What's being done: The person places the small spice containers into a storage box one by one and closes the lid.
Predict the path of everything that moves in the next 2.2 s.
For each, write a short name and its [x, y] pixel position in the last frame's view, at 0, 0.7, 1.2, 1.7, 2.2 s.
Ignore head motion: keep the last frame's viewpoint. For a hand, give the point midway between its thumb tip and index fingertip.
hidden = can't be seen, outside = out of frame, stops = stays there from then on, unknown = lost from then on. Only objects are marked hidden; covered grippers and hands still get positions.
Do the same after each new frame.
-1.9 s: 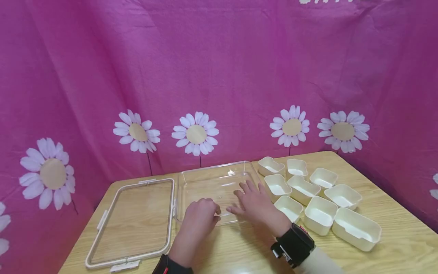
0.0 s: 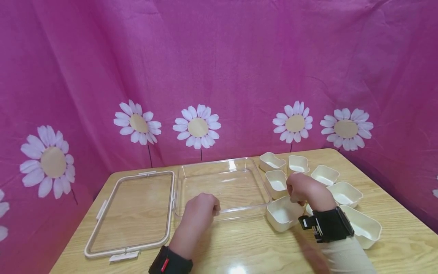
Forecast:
small cream spice container: [284, 214] [289, 205] [274, 189] [249, 182] [232, 188]
right hand: [294, 195] [293, 187] [285, 177] [261, 169] [245, 177]

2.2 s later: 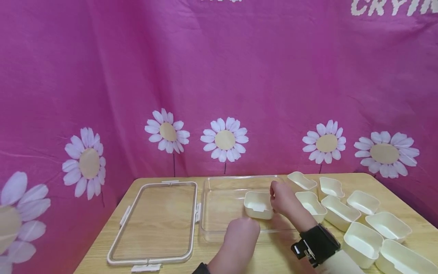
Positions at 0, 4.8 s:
small cream spice container: [259, 205] [222, 191]
right hand: [274, 195] [318, 213]

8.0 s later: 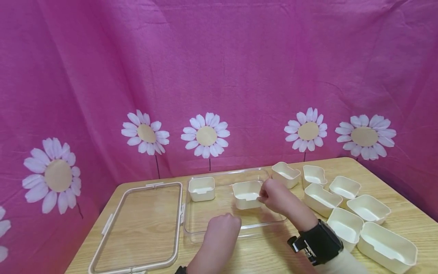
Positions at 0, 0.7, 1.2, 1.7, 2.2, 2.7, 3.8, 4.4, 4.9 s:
small cream spice container: [248, 195] [243, 196] [233, 191] [231, 191] [231, 189] [228, 185] stops
right hand: [261, 198] [256, 197] [245, 198] [240, 197] [244, 196] [240, 194] [245, 202] [287, 176] [319, 199]

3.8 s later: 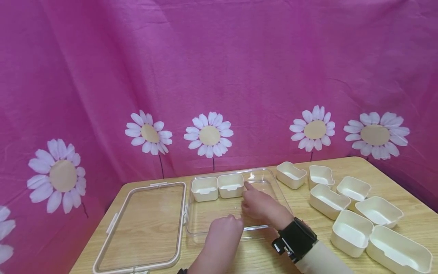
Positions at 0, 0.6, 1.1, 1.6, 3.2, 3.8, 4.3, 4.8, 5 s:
small cream spice container: [329, 202] [329, 202] [322, 200] [318, 203] [300, 199] stops
right hand: [248, 203] [291, 176] [325, 201] [311, 197] [307, 195] unknown

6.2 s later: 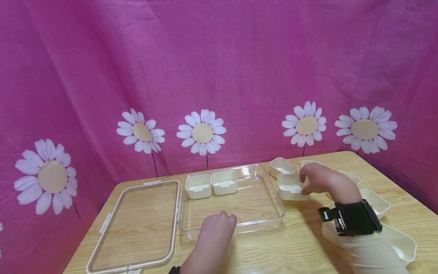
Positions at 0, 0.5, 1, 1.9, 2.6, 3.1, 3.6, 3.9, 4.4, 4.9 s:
small cream spice container: [293, 186] [287, 175] [267, 177] [257, 197] [256, 195] [253, 189] [253, 188] [252, 185] [250, 179] [250, 179]
right hand: [301, 187] [294, 178] [275, 182] [267, 197] [270, 194] [267, 189] [267, 189] [267, 188] [264, 184] [262, 184]

